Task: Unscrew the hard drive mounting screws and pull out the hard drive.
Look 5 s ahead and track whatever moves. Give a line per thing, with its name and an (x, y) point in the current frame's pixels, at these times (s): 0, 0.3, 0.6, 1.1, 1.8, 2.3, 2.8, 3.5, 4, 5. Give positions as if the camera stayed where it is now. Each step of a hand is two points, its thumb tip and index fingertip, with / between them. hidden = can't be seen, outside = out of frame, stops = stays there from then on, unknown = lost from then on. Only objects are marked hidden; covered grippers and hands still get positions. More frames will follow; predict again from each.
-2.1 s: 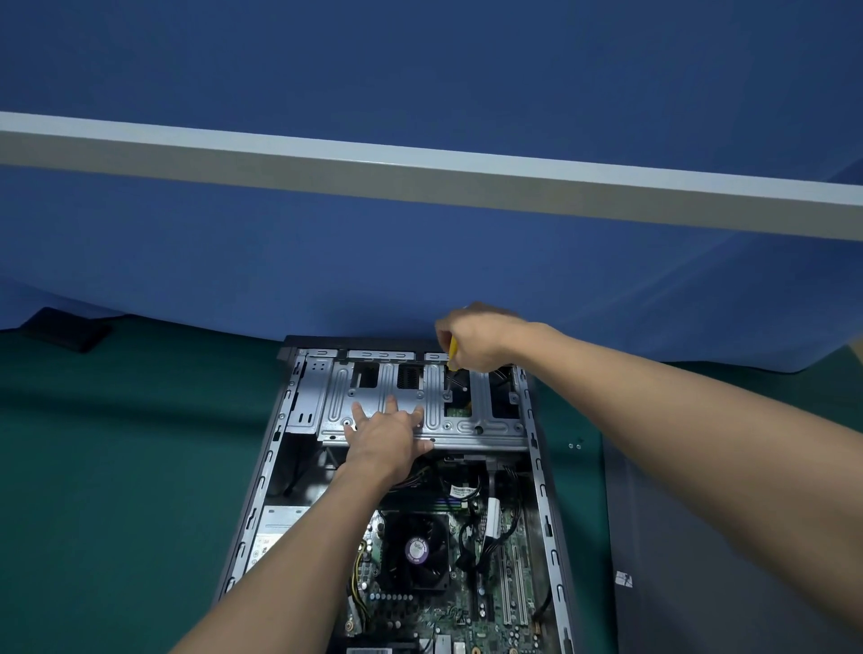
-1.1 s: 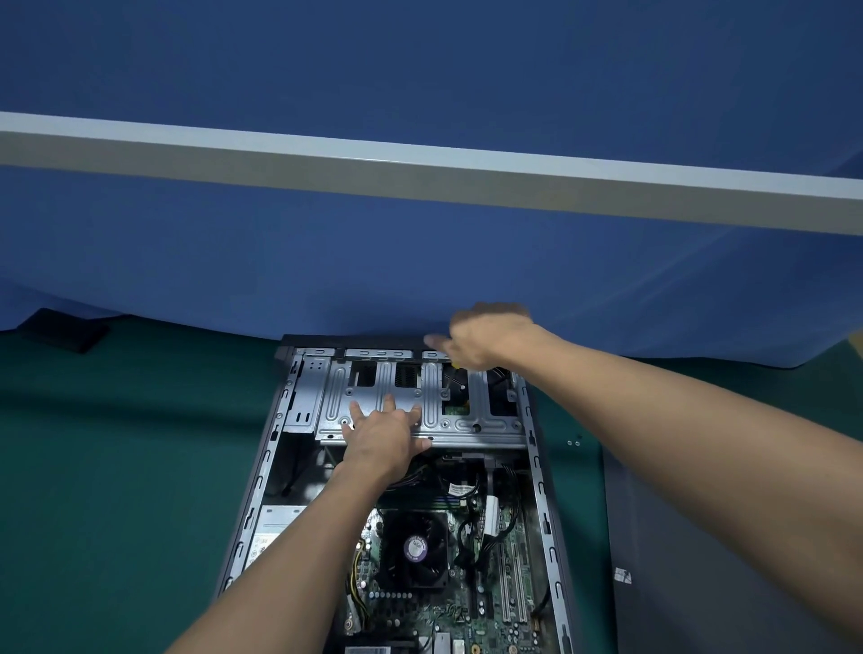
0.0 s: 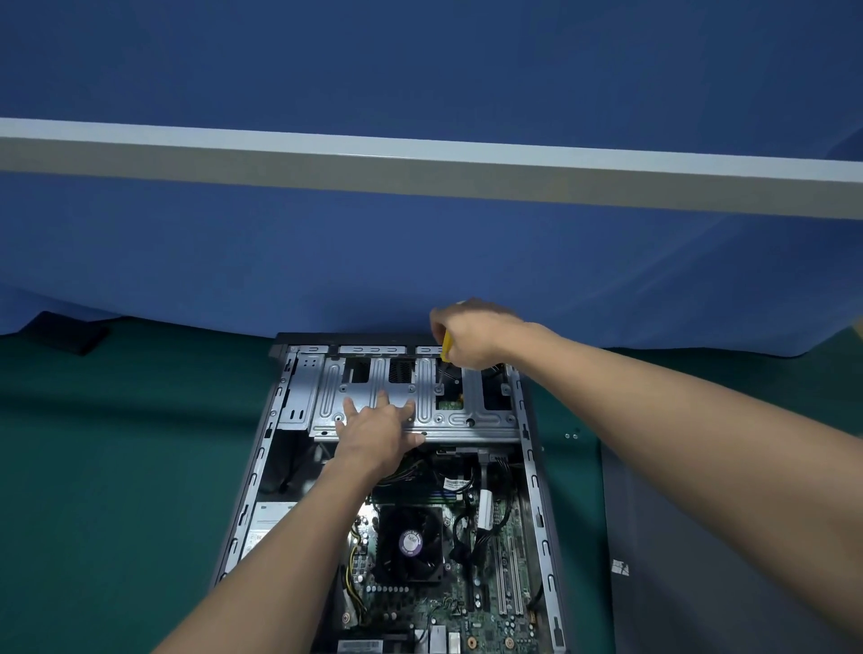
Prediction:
yellow-handled screwdriver: (446, 348) (443, 349) (447, 358) (464, 348) (509, 382) (502, 389) (510, 387) (513, 378) (601, 409) (566, 436)
left hand: (421, 435)/(412, 404) (423, 427)/(413, 418) (424, 398)/(423, 389) (438, 388)/(435, 384) (431, 393)/(433, 392) (439, 386)/(433, 381) (440, 391)/(428, 395) (445, 384)/(437, 385) (551, 413)/(549, 419) (547, 434)/(532, 384)
right hand: (454, 348)/(453, 339) (450, 339)/(458, 341) (437, 333)/(461, 339) (464, 346)/(458, 340) (516, 385)/(522, 393) (508, 389)/(519, 396) (520, 386)/(518, 384) (525, 377)/(513, 390) (553, 409)/(563, 402) (577, 447)/(570, 440)

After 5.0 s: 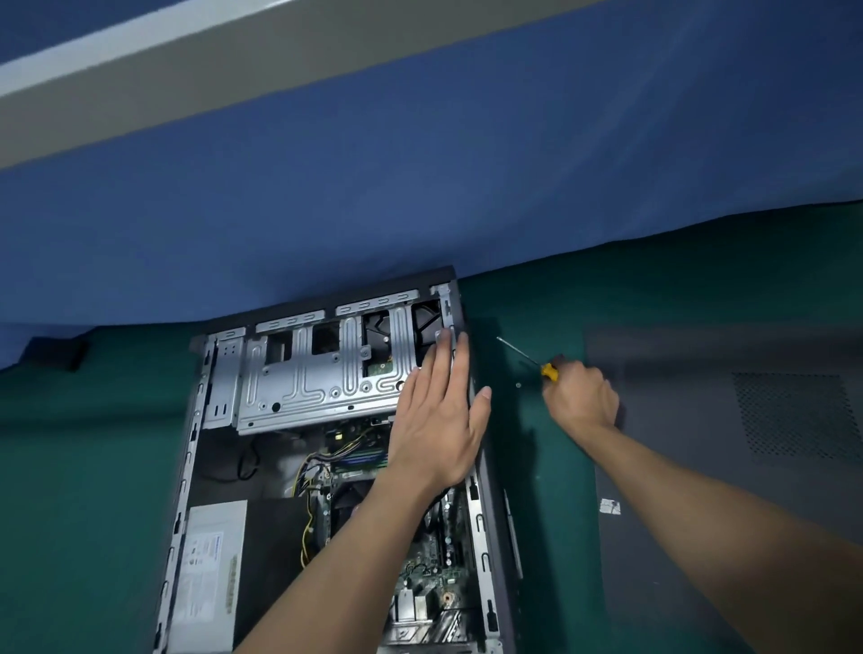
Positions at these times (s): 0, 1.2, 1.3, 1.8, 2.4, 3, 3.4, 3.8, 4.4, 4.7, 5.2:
yellow-handled screwdriver: (543, 367) (295, 626) outside outside outside outside outside outside outside outside outside
left hand: (482, 387)/(459, 330) (240, 628)/(248, 568) (196, 653)/(205, 610) outside outside outside outside outside outside outside outside
right hand: (556, 378)/(551, 370) (288, 620)/outside outside outside outside outside outside outside outside outside outside

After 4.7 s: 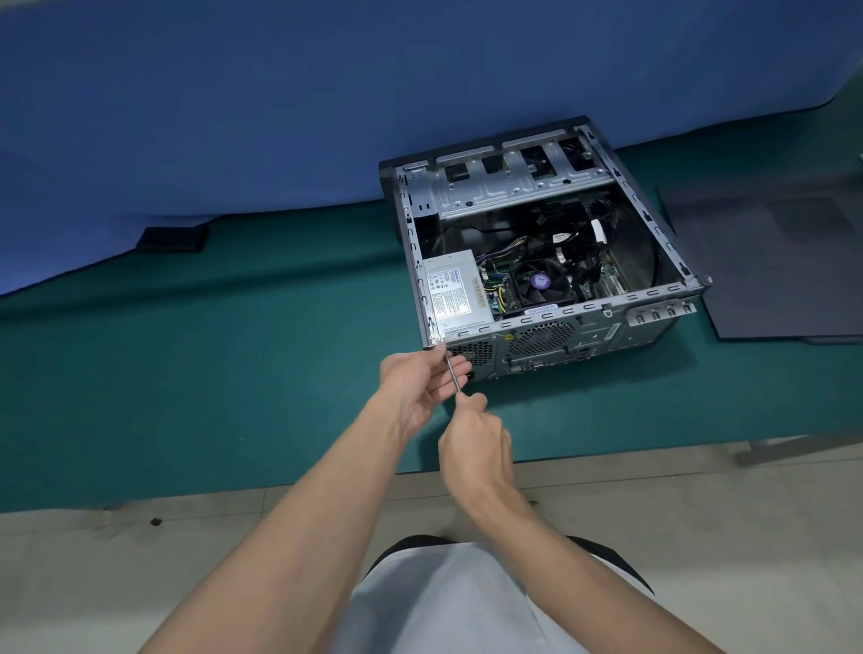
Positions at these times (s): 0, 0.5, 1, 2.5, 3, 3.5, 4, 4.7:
yellow-handled screwdriver: (456, 383) (459, 400) (462, 401) (464, 401) (461, 405) (458, 408) (461, 406) (467, 403)
left hand: (450, 352)/(456, 361) (452, 368)/(449, 358) (455, 370)/(449, 359) (461, 369)/(452, 360) (457, 371)/(446, 360) (458, 371)/(447, 361) (455, 366)/(451, 359) (450, 354)/(454, 358)
right hand: (466, 408)/(468, 413) (457, 401)/(451, 411) (452, 404)/(457, 421) (456, 421)/(453, 417) (451, 426)/(452, 423) (446, 425)/(446, 425) (452, 421)/(452, 417) (460, 415)/(469, 413)

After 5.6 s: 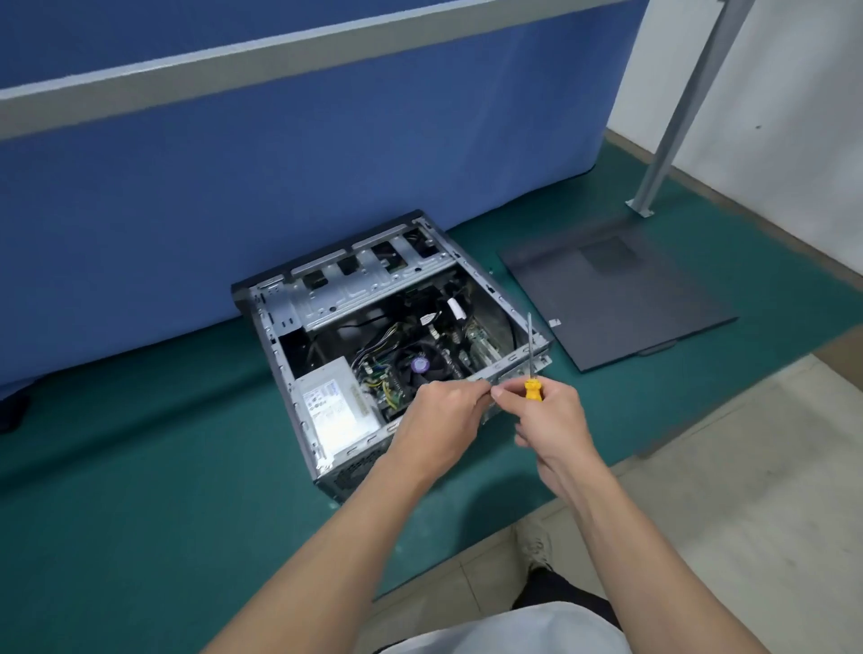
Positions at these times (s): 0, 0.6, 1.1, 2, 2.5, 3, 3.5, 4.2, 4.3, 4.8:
yellow-handled screwdriver: (533, 380) (536, 274) (479, 289) (525, 334) hidden hidden hidden hidden hidden hidden
hard drive with green circuit board: (390, 259) (390, 259) (390, 259) (390, 259) (394, 266) (433, 294) (438, 301) (427, 327) (413, 317) (383, 244)
left hand: (484, 388)/(478, 402) (496, 277)/(450, 250) (491, 279)/(451, 249) (410, 290)/(403, 289) (424, 292)/(413, 297) (433, 286)/(430, 295) (445, 282)/(438, 298) (449, 321)/(417, 332) (437, 311)/(404, 320) (407, 248)/(376, 237)
right hand: (492, 390)/(495, 396) (531, 277)/(532, 284) (487, 285)/(488, 290) (502, 292)/(501, 305) (467, 271)/(478, 284) (468, 272)/(479, 284) (468, 271)/(478, 284) (469, 270)/(481, 282) (468, 270)/(481, 281) (435, 256)/(446, 282)

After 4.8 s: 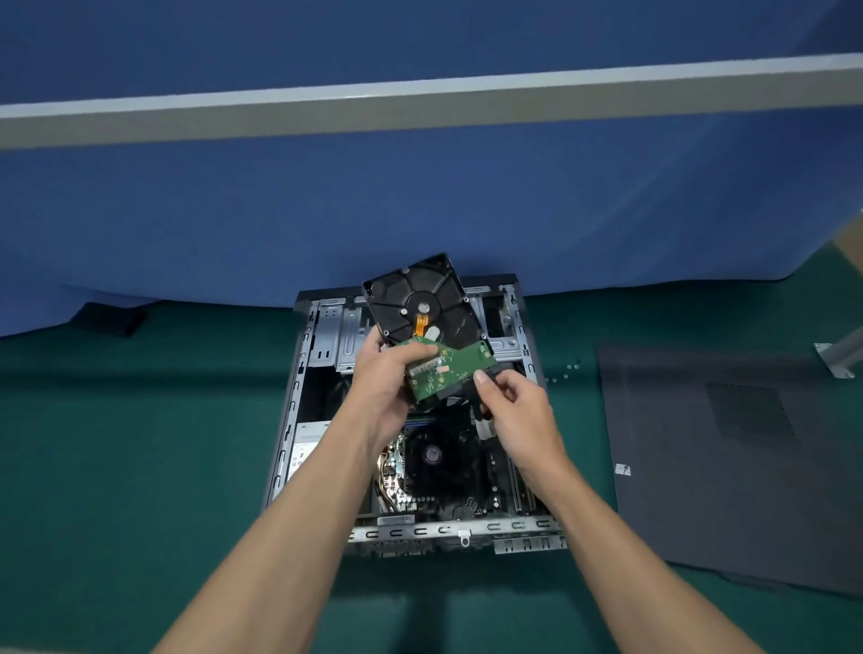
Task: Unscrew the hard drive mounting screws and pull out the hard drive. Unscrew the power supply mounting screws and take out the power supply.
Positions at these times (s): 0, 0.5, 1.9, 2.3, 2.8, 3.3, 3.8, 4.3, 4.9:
yellow-handled screwdriver: hidden hidden (570, 463) (570, 463) (570, 463) (570, 463) (570, 463) (570, 463) (537, 446)
hard drive with green circuit board: (430, 328) (431, 354) (420, 337) (416, 346) (426, 332) (626, 353) (672, 420) (680, 408) (683, 417)
black SATA cable with white label: (485, 434) (485, 434) (465, 406) (463, 403) (499, 450) hidden hidden hidden hidden
left hand: (444, 352)/(419, 324) (452, 359)/(423, 344) (443, 340)/(421, 331) (437, 349)/(412, 344) (444, 326)/(424, 322) (597, 319)/(630, 345) (570, 387)/(532, 337) (558, 389)/(533, 335) (574, 411)/(547, 364)
right hand: (476, 370)/(479, 402) (485, 382)/(476, 400) (458, 372)/(465, 406) (458, 377)/(462, 406) (504, 390)/(517, 365) (593, 395)/(686, 331) (637, 445)/(702, 409) (647, 443)/(710, 403) (562, 462)/(563, 451)

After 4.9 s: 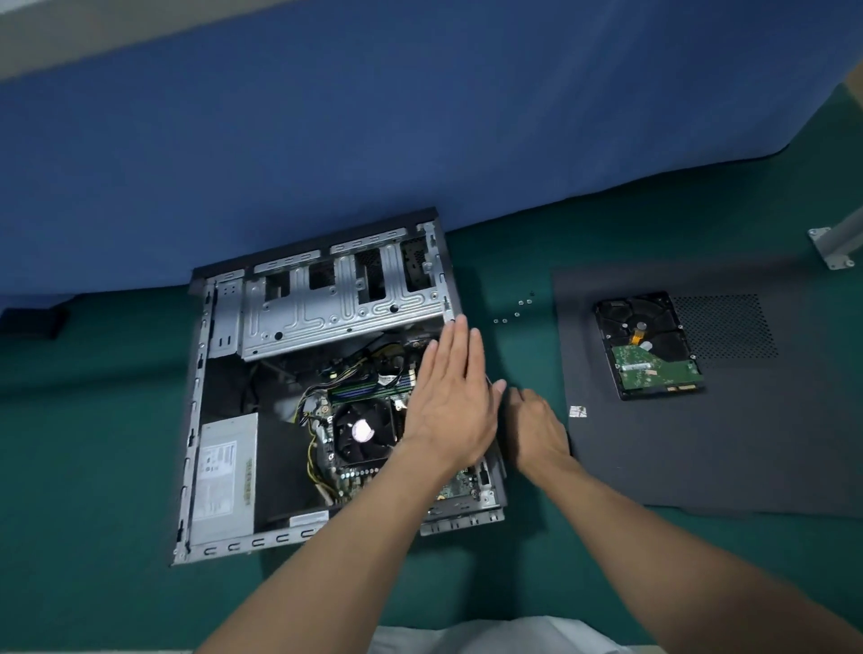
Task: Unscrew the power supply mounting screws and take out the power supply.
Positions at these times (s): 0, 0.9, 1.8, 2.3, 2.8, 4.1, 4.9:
yellow-handled screwdriver: (475, 407) (395, 391) (433, 385) (463, 381) (475, 312) (487, 314) (638, 424)
black SATA cable with white label: hidden (381, 400) (393, 413) (418, 368) (444, 335) (451, 354) (631, 397)
left hand: (498, 372)/(468, 319) (380, 450)/(378, 449) (329, 357)/(374, 372) (426, 376)/(429, 357) (423, 376)/(419, 366) (395, 402)/(409, 379) (523, 376)/(505, 326)
right hand: (510, 414)/(512, 402) (413, 414)/(411, 431) (418, 389)/(407, 394) (429, 364)/(433, 382) (458, 304)/(465, 322) (468, 304)/(467, 327) (630, 384)/(622, 396)

